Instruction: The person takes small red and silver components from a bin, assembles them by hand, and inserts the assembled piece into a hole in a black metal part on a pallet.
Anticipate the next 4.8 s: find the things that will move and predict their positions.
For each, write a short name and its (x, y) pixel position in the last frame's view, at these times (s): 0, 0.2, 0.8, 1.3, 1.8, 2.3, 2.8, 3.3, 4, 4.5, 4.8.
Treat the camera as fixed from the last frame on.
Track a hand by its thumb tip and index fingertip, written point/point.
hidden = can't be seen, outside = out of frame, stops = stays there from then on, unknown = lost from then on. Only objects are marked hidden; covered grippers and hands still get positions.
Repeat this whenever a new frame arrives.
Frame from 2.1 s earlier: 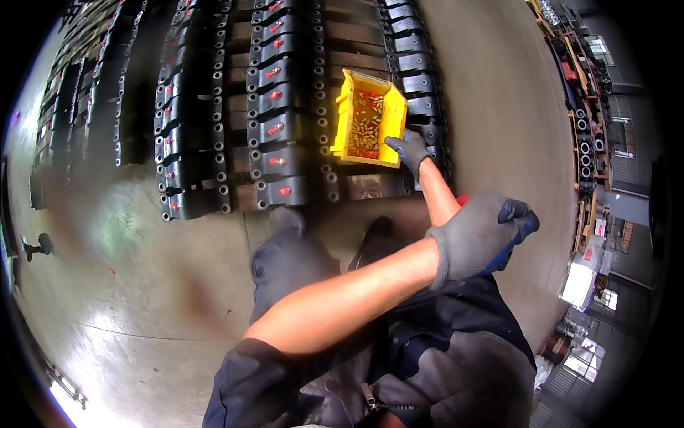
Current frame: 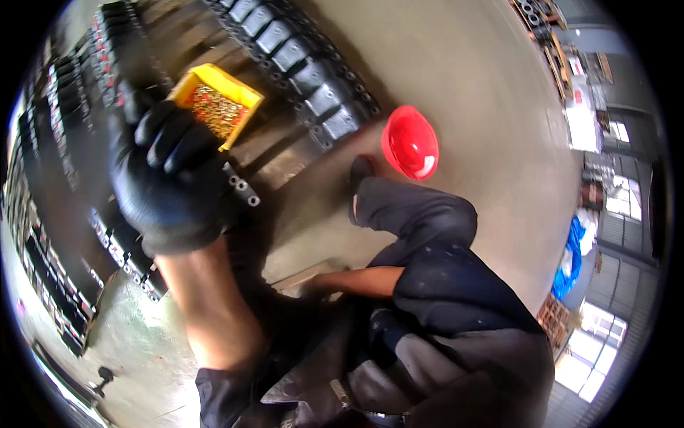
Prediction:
small wooden stool: (308, 281) (302, 283) (332, 267) stops
bunch of red plastic caps: hidden hidden (139, 142) hidden hidden hidden hidden hidden (254, 70) (260, 78) (265, 77)
red plastic cap with ring: hidden hidden hidden hidden hidden hidden hidden hidden hidden (275, 76) (283, 47)
left hand: (138, 92)/(139, 127) (170, 90)/(191, 89) (97, 124)/(103, 133) (133, 73)/(166, 57) (152, 75)/(192, 54) (160, 66)/(197, 47) (162, 66)/(202, 45) (187, 49)/(224, 38) (198, 42)/(239, 6) (202, 44)/(253, 6) (216, 41)/(253, 14)
right hand: (300, 302)/(310, 302) (305, 319)/(316, 321) (296, 206)/(301, 212) (238, 107)/(243, 101) (243, 115)/(245, 108) (234, 118)/(235, 111) (218, 113)/(218, 108) (299, 60)/(289, 57) (335, 26)/(321, 17) (297, 95)/(296, 73) (308, 61)/(302, 49)

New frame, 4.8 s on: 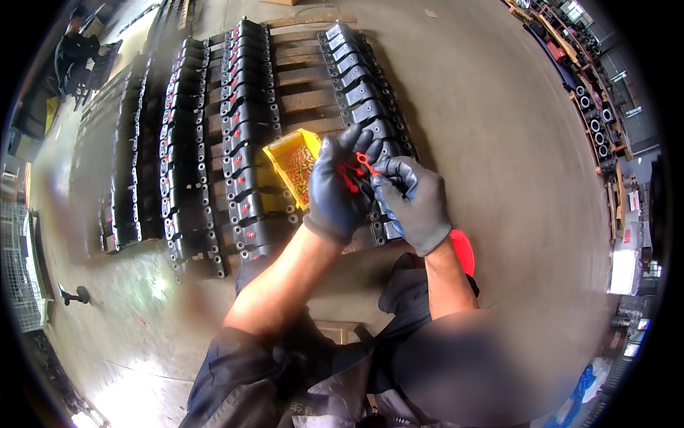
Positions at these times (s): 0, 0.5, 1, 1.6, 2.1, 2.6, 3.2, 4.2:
red plastic cap with ring: (367, 164) (384, 151) (382, 150) (381, 151) (390, 175) (401, 168) (399, 185) (400, 170)
left hand: (326, 138)/(356, 126) (379, 152)/(392, 169) (380, 160)/(391, 158) (376, 157)/(385, 154) (398, 178)/(399, 179) (383, 170)/(395, 182) (394, 186)/(407, 198) (390, 180)/(400, 195)
right hand: (378, 180)/(378, 169) (391, 176)/(390, 167) (394, 177)/(391, 165) (392, 178)/(388, 165) (406, 170)/(402, 166) (421, 162)/(416, 156) (407, 182)/(404, 177) (411, 177)/(409, 168)

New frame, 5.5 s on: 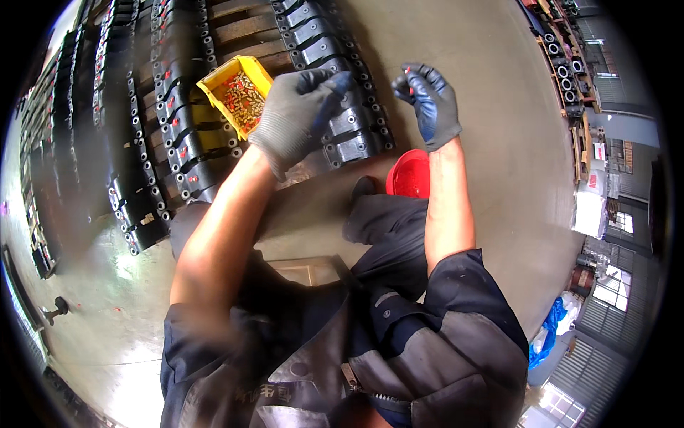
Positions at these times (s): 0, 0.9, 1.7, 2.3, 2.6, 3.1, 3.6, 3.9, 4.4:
left hand: (348, 79)/(349, 91) (330, 71)/(330, 88) (332, 72)/(339, 86) (331, 70)/(331, 88) (337, 72)/(340, 86) (338, 79)/(340, 91) (337, 82)/(340, 91) (334, 82)/(337, 90) (328, 84)/(331, 91)
right hand: (413, 74)/(406, 68) (364, 149)/(364, 145) (366, 143)/(368, 143) (365, 143)/(364, 135) (365, 145)/(366, 144) (355, 129)/(365, 103) (353, 126)/(363, 99) (353, 121)/(361, 96) (354, 147)/(352, 119)

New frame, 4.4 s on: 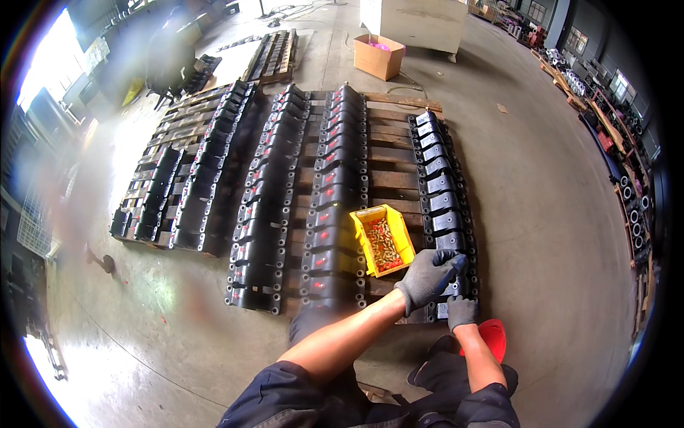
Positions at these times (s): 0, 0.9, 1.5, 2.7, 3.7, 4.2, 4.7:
right hand: (454, 307)/(458, 284) (459, 290)/(472, 271) (458, 301)/(461, 283) (456, 306)/(454, 302) (458, 310)/(463, 307) stops

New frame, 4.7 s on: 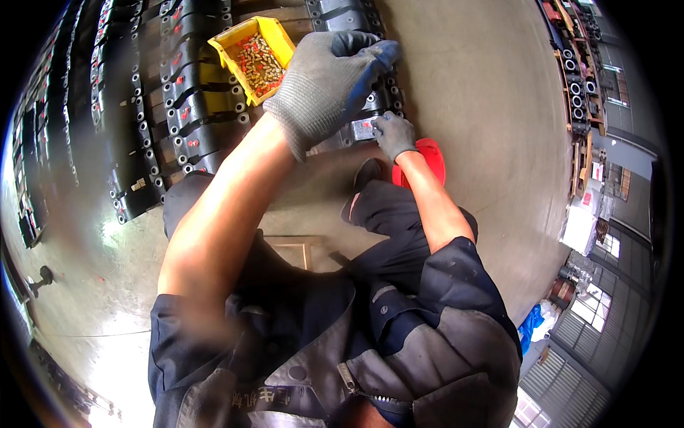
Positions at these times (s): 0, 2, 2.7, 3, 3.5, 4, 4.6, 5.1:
bunch of red plastic caps: hidden hidden hidden hidden hidden (338, 61) (334, 75) hidden
red plastic cap with ring: hidden hidden hidden hidden hidden (347, 49) (359, 48) (363, 55)
left hand: (392, 52)/(388, 65) (393, 53)/(382, 65) (394, 52)/(382, 69) (396, 52)/(385, 69) (371, 32)/(389, 62) (301, 1)/(371, 4) (316, 18)/(372, 21) (365, 44)/(380, 50)
right hand: (377, 130)/(377, 124) (375, 129)/(379, 124) (375, 130)/(380, 124) (375, 130)/(379, 126) (373, 131)/(378, 123) (408, 83)/(404, 68) (370, 62)/(373, 62) (372, 58)/(364, 58)

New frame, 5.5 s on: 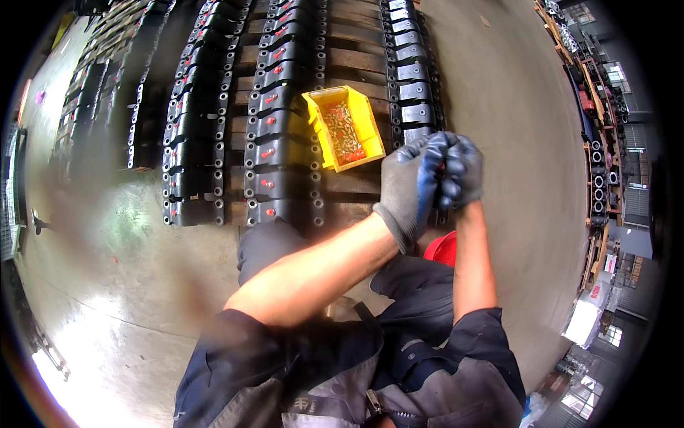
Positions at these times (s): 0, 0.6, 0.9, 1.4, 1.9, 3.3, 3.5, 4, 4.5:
red plastic cap with ring: (441, 168) (463, 125) (452, 116) (445, 113) (442, 131) (485, 165) (479, 163) (487, 167) (483, 167)
left hand: (432, 138)/(448, 142) (452, 124)/(467, 135) (446, 121)/(463, 127) (436, 111)/(454, 127) (441, 129)/(455, 126) (474, 166)/(473, 165) (467, 169)/(467, 163) (471, 180)/(475, 171) (473, 185)/(477, 171)
right hand: (441, 139)/(431, 141) (332, 117)/(329, 114) (333, 116)/(332, 115) (339, 126)/(341, 125) (432, 155)/(432, 149) (481, 174)/(490, 160) (480, 171)/(482, 156) (490, 175)/(481, 161) (499, 182)/(490, 172)

